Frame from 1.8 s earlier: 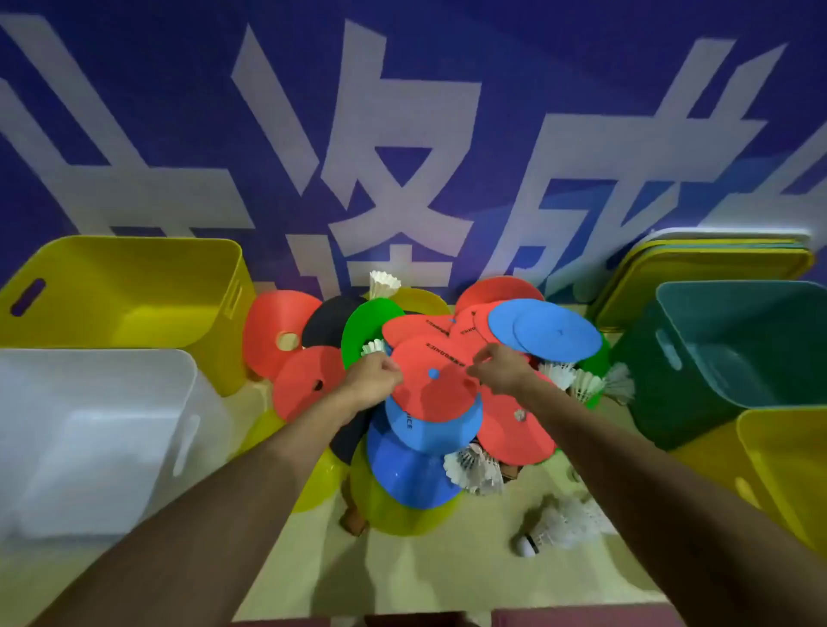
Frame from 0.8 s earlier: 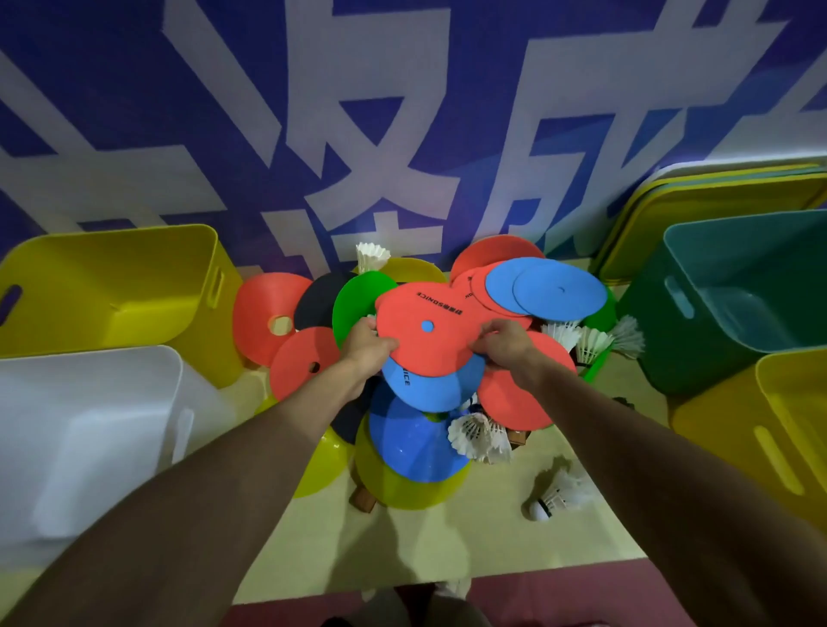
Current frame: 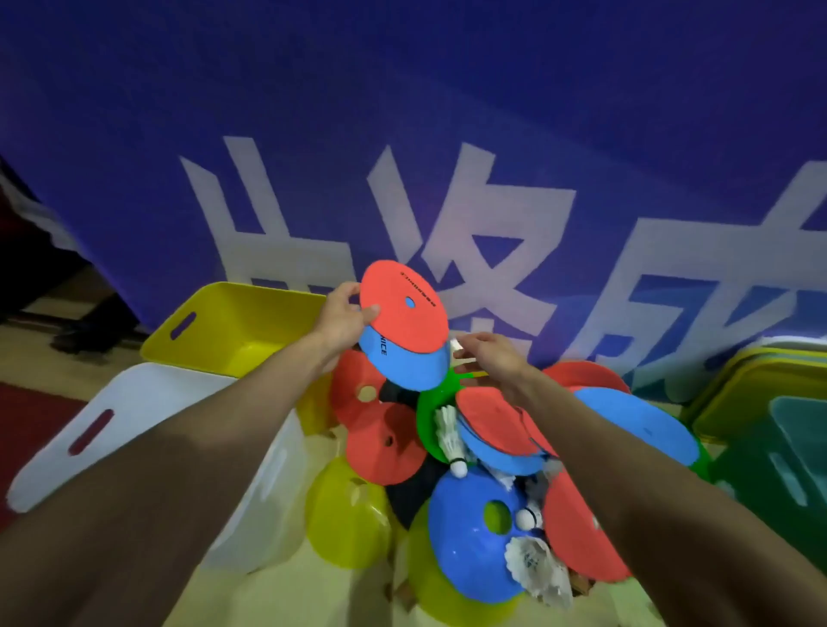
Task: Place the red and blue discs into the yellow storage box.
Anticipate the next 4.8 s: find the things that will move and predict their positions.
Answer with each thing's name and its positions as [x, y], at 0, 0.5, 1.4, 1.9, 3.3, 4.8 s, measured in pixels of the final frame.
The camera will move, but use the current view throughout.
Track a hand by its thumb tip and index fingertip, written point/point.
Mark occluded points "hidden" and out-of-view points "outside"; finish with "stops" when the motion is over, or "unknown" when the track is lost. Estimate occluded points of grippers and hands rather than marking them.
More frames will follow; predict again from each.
red flat disc: [406, 305] [274, 311] [286, 377] stops
blue flat disc: [407, 359] [246, 352] hidden hidden hidden hidden
blue flat disc: [499, 455] [499, 455] [499, 455] [499, 455] [505, 438] [254, 337]
red flat disc: [584, 527] [584, 527] [584, 527] [584, 527] [592, 511] [263, 318]
left hand: [377, 307]/[373, 293] [211, 311]/[217, 315] [251, 313]/[263, 309] [414, 375]/[429, 371] [497, 418]/[501, 415] [209, 311]/[212, 303]
right hand: [456, 337]/[452, 347] [293, 319]/[294, 315] [315, 316]/[311, 318] [503, 381]/[496, 375] [606, 487]/[601, 471] [284, 304]/[273, 301]

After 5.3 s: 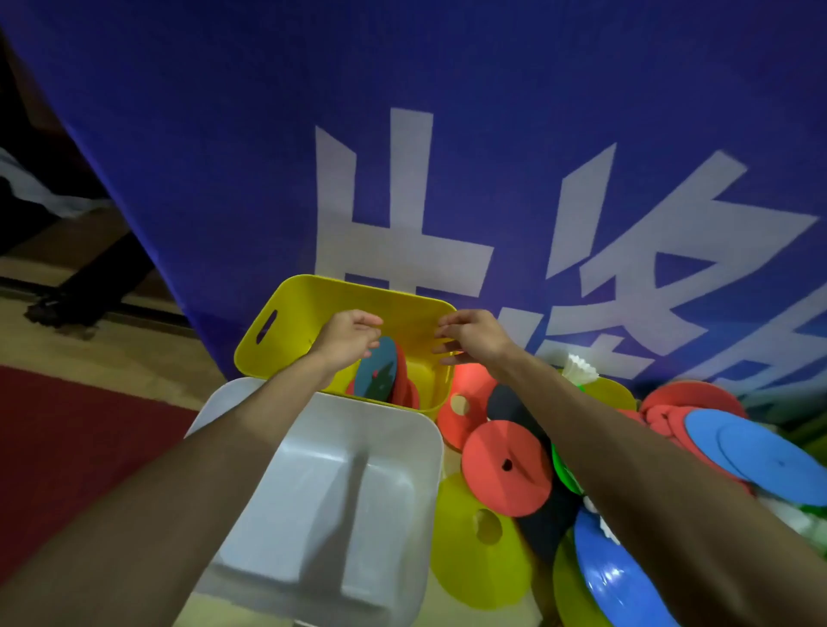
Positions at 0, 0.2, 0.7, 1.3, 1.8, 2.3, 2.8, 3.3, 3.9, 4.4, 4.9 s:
red flat disc: [507, 465] [507, 465] [507, 465] [509, 471] [506, 448] [512, 434] [532, 357] [373, 309] [374, 354] [374, 354] hidden
red flat disc: [615, 436] [615, 436] [615, 436] [615, 436] [601, 429] [598, 438] [599, 360] [451, 310] [398, 367] stops
left hand: [377, 332]/[383, 323] [423, 327]/[430, 316] [534, 408]/[531, 392] [495, 446]/[475, 439] [513, 428]/[498, 435] [528, 420]/[520, 429] [544, 340]/[529, 336] [347, 302]/[343, 292] [360, 316]/[363, 306] [552, 364]/[565, 362] [674, 465]/[672, 465]
right hand: [444, 333]/[438, 327] [502, 338]/[490, 334] [644, 398]/[627, 391] [637, 427]/[623, 416] [601, 453]/[608, 436] [634, 431]/[625, 428] [675, 342]/[653, 340] [508, 289]/[498, 285] [452, 326]/[450, 318] [653, 392]/[646, 382] [737, 455]/[726, 444]

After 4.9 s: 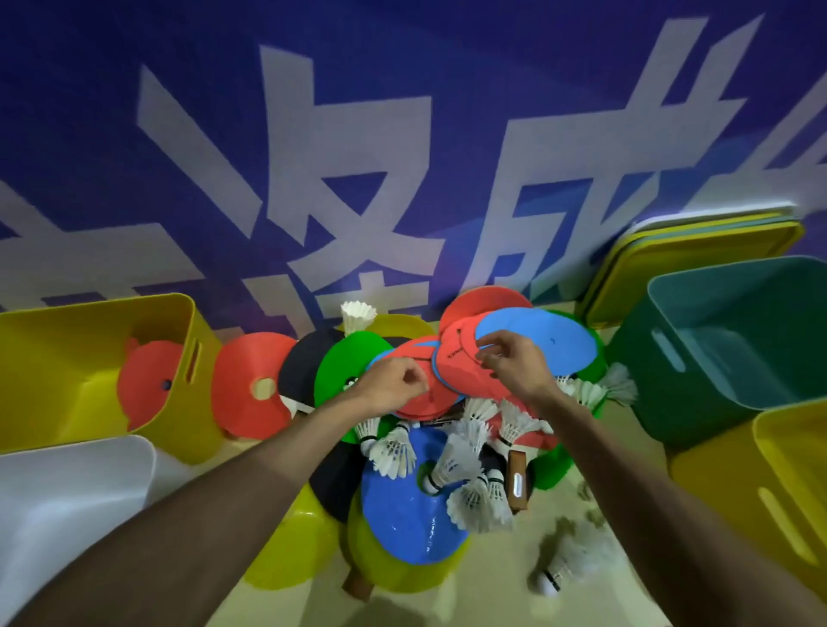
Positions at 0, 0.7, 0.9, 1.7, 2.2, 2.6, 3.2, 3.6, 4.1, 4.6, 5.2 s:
red flat disc: [421, 380] [409, 372] [406, 369] [340, 331] [87, 318] [44, 381] hidden hidden hidden hidden hidden
red flat disc: [465, 359] [460, 361] [457, 359] [409, 337] [200, 291] [147, 358] [142, 386] stops
blue flat disc: hidden hidden hidden [422, 381] [422, 381] [422, 381] [422, 381] [422, 381] [422, 381] [418, 370] [413, 364]
blue flat disc: hidden hidden hidden [463, 381] [463, 381] [463, 381] [463, 381] [463, 381] [463, 381] [466, 373] [454, 354]
left hand: [424, 387]/[426, 387] [417, 402]/[424, 404] [406, 389]/[416, 393] [297, 296]/[312, 296] outside/[6, 283] outside [91, 351]/[95, 335] [286, 369]/[293, 360] [421, 398]/[420, 388] [442, 409]/[436, 386] [399, 368]/[406, 369]
right hand: [483, 355]/[476, 347] [477, 385]/[476, 371] [465, 390]/[468, 375] [423, 307]/[421, 316] [203, 256]/[200, 261] [116, 326]/[118, 333] [203, 343]/[204, 335] [380, 353]/[379, 345] [486, 379]/[481, 366] [483, 397]/[483, 376] [484, 363]/[473, 359]

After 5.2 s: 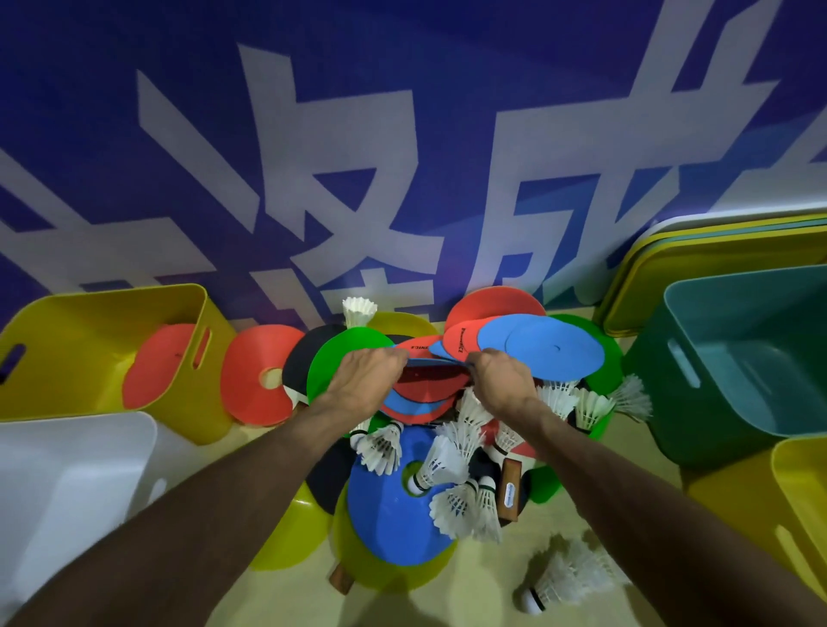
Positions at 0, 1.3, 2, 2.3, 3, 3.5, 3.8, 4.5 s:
blue flat disc: [411, 362] [116, 323] [142, 386] [142, 386] hidden hidden hidden hidden
blue flat disc: [448, 354] [159, 321] [162, 387] [162, 387] hidden hidden hidden hidden
red flat disc: [421, 349] [421, 349] [421, 349] [421, 349] [421, 349] [425, 367] [418, 366] [442, 328]
blue flat disc: hidden hidden hidden [408, 394] [408, 394] [412, 403] [405, 401] [410, 364]
left hand: [387, 365]/[395, 366] outside/[11, 314] [118, 321]/[126, 310] [263, 336]/[263, 327] [410, 414]/[406, 400] [419, 415]/[407, 394] [407, 407]/[402, 386] [386, 392]/[403, 386]
right hand: [478, 365]/[469, 361] [144, 298]/[152, 299] [211, 325]/[204, 316] [357, 327]/[346, 325] [484, 379]/[470, 379] [456, 385]/[446, 378] [430, 398]/[419, 367] [465, 334]/[460, 331]

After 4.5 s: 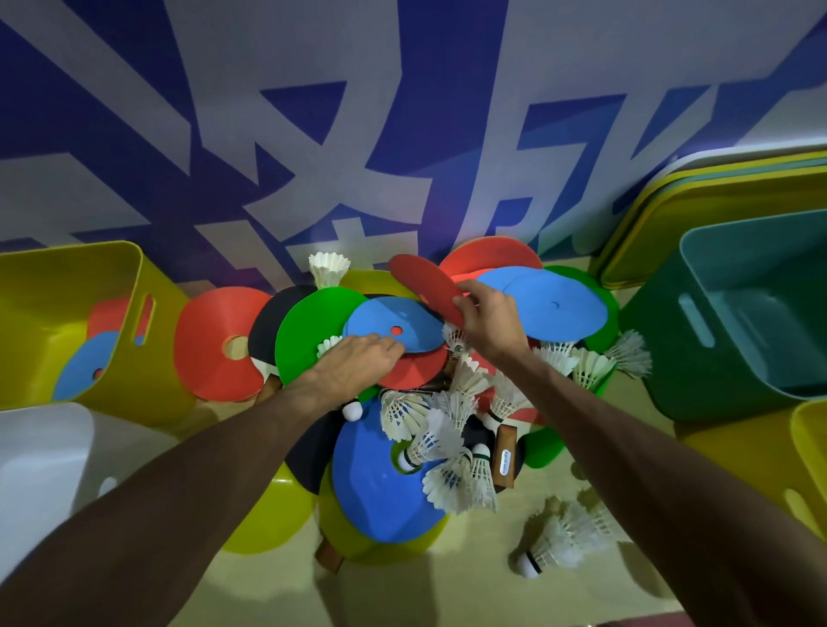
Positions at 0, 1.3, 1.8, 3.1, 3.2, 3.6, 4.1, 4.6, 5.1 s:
red flat disc: [430, 287] [9, 270] [35, 355] hidden hidden hidden hidden hidden hidden
blue flat disc: [394, 326] outside [82, 360] stops
red flat disc: [413, 368] [413, 368] [413, 368] [399, 344] [398, 343] [397, 338] [414, 321] [334, 308] outside
blue flat disc: [556, 306] [556, 306] [556, 306] [556, 306] [556, 306] [551, 304] [553, 300] [476, 301] [195, 251]
left hand: [370, 361]/[389, 354] outside outside [433, 372]/[414, 355] [442, 379]/[413, 347] [435, 377]/[417, 354] [415, 328]/[403, 340] [312, 263]/[313, 269] outside
right hand: [459, 295]/[451, 290] [23, 223]/[28, 223] [55, 298]/[54, 286] [484, 334]/[474, 325] [494, 332]/[481, 326] [511, 345]/[524, 318] [555, 320]/[537, 305] [498, 266]/[491, 249] [187, 204]/[193, 175]

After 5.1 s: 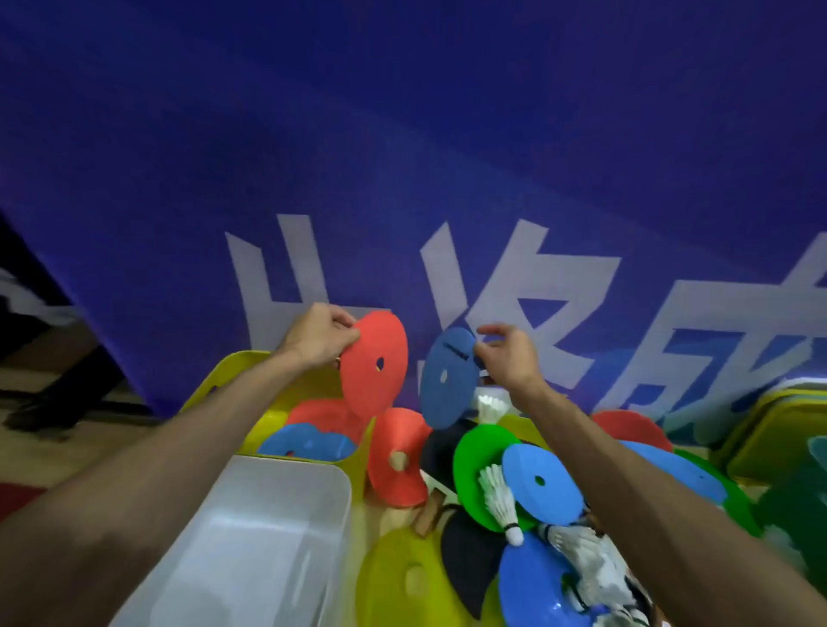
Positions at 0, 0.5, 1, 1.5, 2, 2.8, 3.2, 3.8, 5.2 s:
red flat disc: [376, 363] [250, 403] [326, 429] hidden hidden hidden hidden hidden hidden
blue flat disc: [448, 378] [317, 410] hidden hidden hidden hidden hidden hidden hidden
blue flat disc: [541, 482] [541, 482] [541, 482] [541, 482] [541, 482] [540, 476] [546, 455] [553, 453] [281, 353]
blue flat disc: [672, 471] [672, 471] [672, 471] [672, 471] [672, 471] [672, 471] [666, 463] [668, 463] [357, 368]
left hand: [350, 334]/[358, 332] [239, 373]/[248, 370] [333, 389]/[336, 378] [515, 458]/[515, 449] [546, 521]/[556, 509] [541, 508]/[537, 492] [539, 468]/[551, 464] [558, 464]/[553, 464] [256, 324]/[260, 317]
right hand: [478, 351]/[476, 335] [338, 386]/[347, 368] [391, 409]/[392, 401] [599, 465]/[591, 455] [677, 502]/[664, 495] [659, 494]/[650, 489] [658, 484]/[661, 475] [637, 486]/[641, 478] [382, 343]/[366, 332]

